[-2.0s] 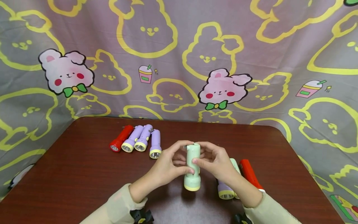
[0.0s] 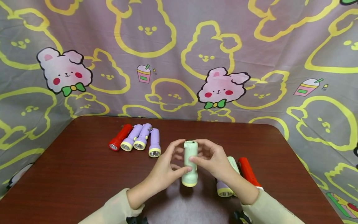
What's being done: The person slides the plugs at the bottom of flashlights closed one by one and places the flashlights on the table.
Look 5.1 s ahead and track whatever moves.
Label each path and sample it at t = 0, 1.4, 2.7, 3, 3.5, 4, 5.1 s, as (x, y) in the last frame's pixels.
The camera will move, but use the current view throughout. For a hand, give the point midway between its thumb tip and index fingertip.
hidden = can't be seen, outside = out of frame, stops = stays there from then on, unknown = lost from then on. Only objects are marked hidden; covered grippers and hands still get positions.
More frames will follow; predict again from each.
mint green flashlight: (190, 164) (191, 159) (182, 162) (182, 164) (186, 167) (194, 172) (206, 172)
left hand: (188, 154) (192, 157) (183, 162) (183, 164) (187, 167) (195, 170) (207, 171)
right hand: (191, 152) (192, 148) (227, 152) (230, 158) (228, 166) (224, 172) (223, 174)

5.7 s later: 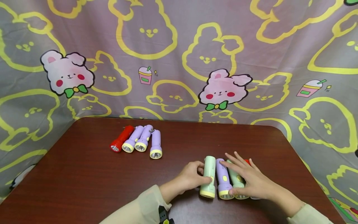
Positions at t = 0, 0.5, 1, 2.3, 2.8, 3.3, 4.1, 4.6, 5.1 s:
lavender flashlight: (156, 144) (156, 144) (156, 144) (156, 144) (156, 144) (157, 144) (162, 146) stops
left hand: (210, 176) (207, 177) (207, 174) (181, 159) (155, 137) (156, 135) (162, 139) stops

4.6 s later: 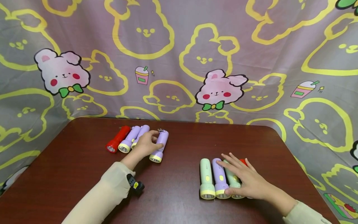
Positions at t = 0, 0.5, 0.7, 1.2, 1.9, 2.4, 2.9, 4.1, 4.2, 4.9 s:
lavender flashlight: (160, 146) (160, 146) (160, 146) (159, 146) (159, 148) (163, 150) (169, 152) (182, 153) (183, 154) (188, 157)
left hand: (160, 139) (160, 139) (160, 139) (159, 139) (158, 141) (162, 142) (167, 144) (180, 146) (180, 147) (186, 149)

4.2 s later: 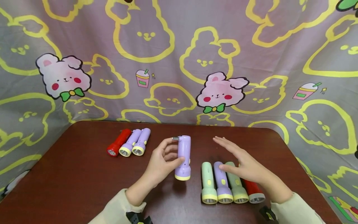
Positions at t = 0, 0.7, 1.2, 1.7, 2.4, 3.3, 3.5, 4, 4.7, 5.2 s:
lavender flashlight: (183, 157) (189, 161) stops
left hand: (181, 150) (186, 153) stops
right hand: (217, 153) (198, 148) (188, 147) (187, 147) (187, 149) (189, 151) stops

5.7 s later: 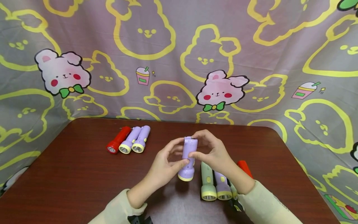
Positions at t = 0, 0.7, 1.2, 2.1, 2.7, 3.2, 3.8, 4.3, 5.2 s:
lavender flashlight: (189, 159) (190, 158) (190, 158) (178, 158) (169, 160) (168, 164) (176, 171) (186, 176) (193, 178)
left hand: (187, 151) (193, 156) (193, 155) (179, 155) (168, 156) (169, 161) (177, 167) (187, 172) (194, 174)
right hand: (191, 147) (190, 146) (191, 146) (213, 151) (222, 163) (222, 171) (221, 178) (220, 180) (219, 181)

